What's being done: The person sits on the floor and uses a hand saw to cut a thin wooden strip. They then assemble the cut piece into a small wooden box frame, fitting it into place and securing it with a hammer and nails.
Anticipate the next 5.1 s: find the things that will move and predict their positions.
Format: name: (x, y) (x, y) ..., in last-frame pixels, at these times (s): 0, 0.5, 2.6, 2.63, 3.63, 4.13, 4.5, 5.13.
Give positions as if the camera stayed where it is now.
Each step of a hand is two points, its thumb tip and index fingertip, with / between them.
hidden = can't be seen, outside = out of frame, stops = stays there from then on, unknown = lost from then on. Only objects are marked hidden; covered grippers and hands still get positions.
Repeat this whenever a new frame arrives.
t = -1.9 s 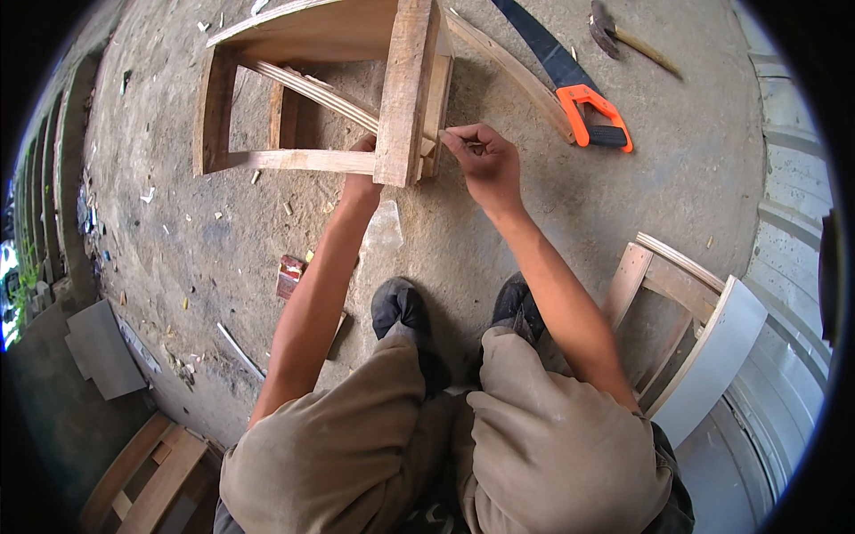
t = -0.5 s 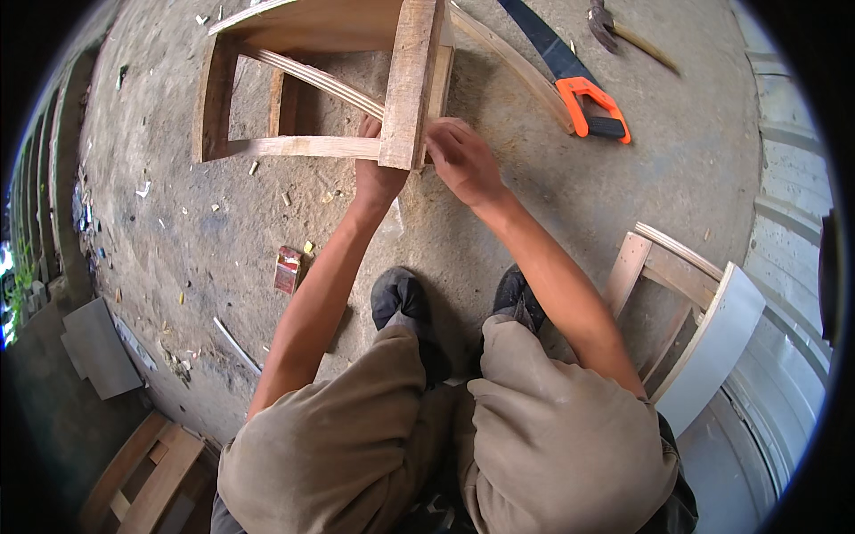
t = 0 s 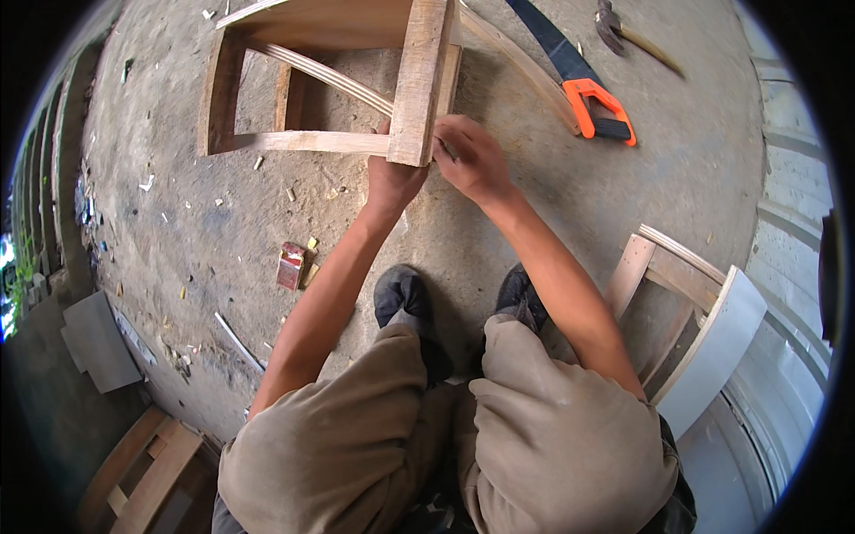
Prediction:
claw hammer with wooden handle: (632, 36) (632, 36) (591, 60) (569, 74) (480, 175) (483, 172) (472, 177) (471, 182)
right hand: (435, 140)/(435, 134) (436, 139)/(440, 137) (570, 70)/(575, 81) (554, 90)/(560, 97) (469, 183)/(479, 157) (465, 183)/(477, 160) (462, 193)/(472, 166) (462, 201)/(469, 167)

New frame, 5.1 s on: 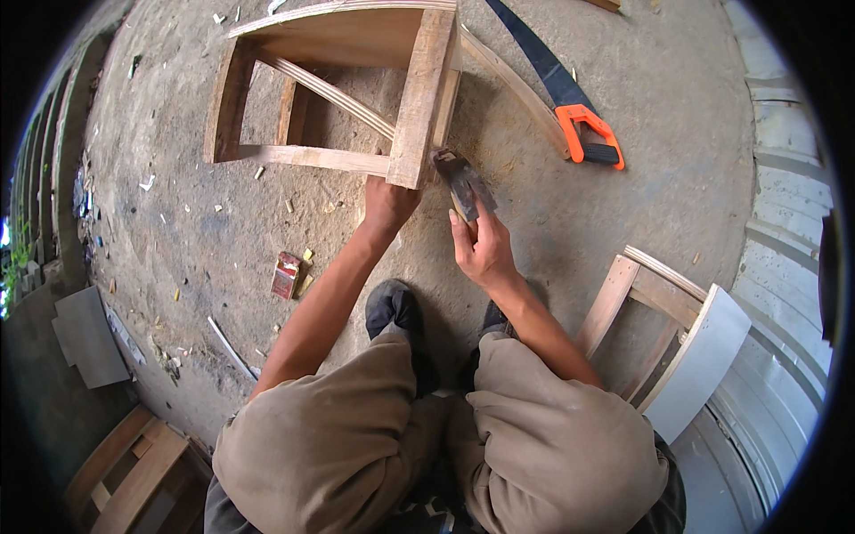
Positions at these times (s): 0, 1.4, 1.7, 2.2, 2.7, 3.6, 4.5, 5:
claw hammer with wooden handle: (465, 203) (469, 220) (470, 219) (472, 217) (462, 203) stops
left hand: (424, 169)/(425, 154) (425, 173)/(425, 151) (422, 163)/(424, 150) (426, 172)/(417, 153) (425, 172)/(418, 155) (434, 179)/(423, 150) (430, 194)/(420, 160) (419, 196)/(411, 161)
right hand: (455, 220)/(463, 188) (461, 231)/(468, 200) (461, 231)/(468, 199) (458, 237)/(468, 202) (456, 224)/(463, 194) (454, 225)/(463, 199) (451, 219)/(458, 198) (451, 210)/(459, 195)

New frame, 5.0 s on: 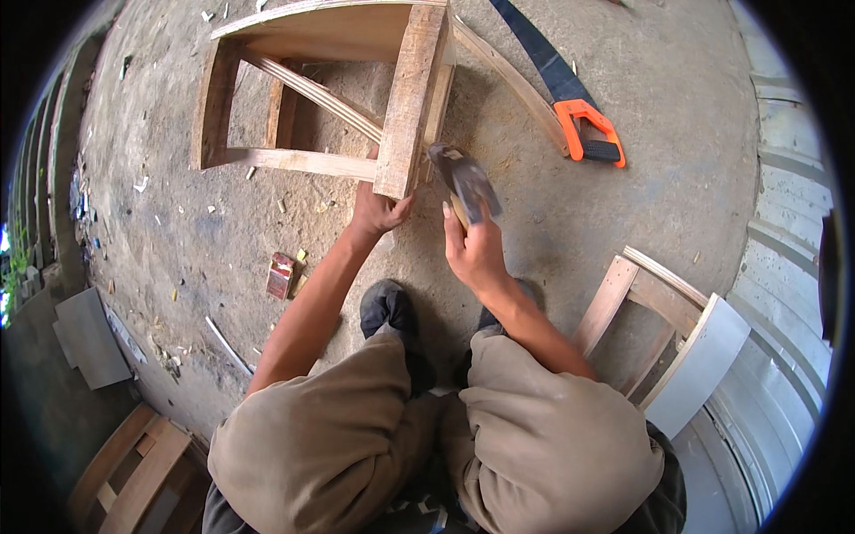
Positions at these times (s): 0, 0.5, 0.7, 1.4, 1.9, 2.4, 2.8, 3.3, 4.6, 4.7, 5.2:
wooden box frame: (325, 93) (325, 89) (325, 87) (333, 89) (328, 82) (357, 89) (395, 99) (411, 111) (409, 137) stops
claw hammer with wooden handle: (462, 202) (464, 205) (451, 187) (506, 166) (507, 184) stops
left hand: (413, 193)/(405, 157) (402, 181)/(401, 150) (398, 175)/(393, 143) (353, 188)/(351, 163) (207, 130)/(214, 126) (277, 202)/(284, 199) (391, 242)/(383, 214) (338, 211)/(301, 187) (357, 204)/(349, 189) (363, 208)/(354, 193) (353, 189)/(340, 187)
right hand: (446, 210)/(454, 194) (442, 210)/(451, 192) (437, 201)/(447, 195) (510, 180)/(525, 162) (397, 58)/(406, 63) outside (448, 155)/(446, 157) (399, 151)/(400, 153) (385, 146)/(386, 161) (384, 147)/(386, 163) (383, 152)/(392, 165)

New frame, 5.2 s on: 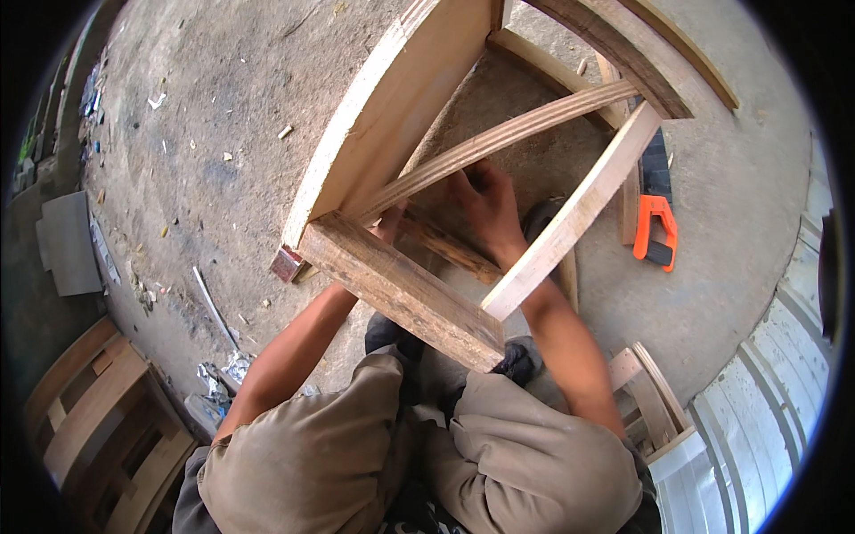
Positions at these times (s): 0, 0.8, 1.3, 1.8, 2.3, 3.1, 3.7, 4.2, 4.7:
wooden box frame: (481, 167) (481, 157) (534, 166) (561, 164) (533, 150) (464, 122) stops
left hand: (403, 198)/(385, 183) (396, 193)/(384, 183) (436, 195)/(424, 180) (442, 199)/(429, 188) (430, 192)/(420, 188) (374, 236)/(374, 218) (271, 289)/(273, 281) (213, 378)/(221, 369) (372, 438)/(344, 430)
right hand: (450, 169)/(453, 185) (546, 246)/(518, 219) (619, 296)/(564, 267) (458, 267)/(503, 201) (481, 243)/(506, 217) (461, 236)/(466, 221) (298, 277)/(297, 270) (273, 344)/(278, 331) (374, 428)/(362, 394)

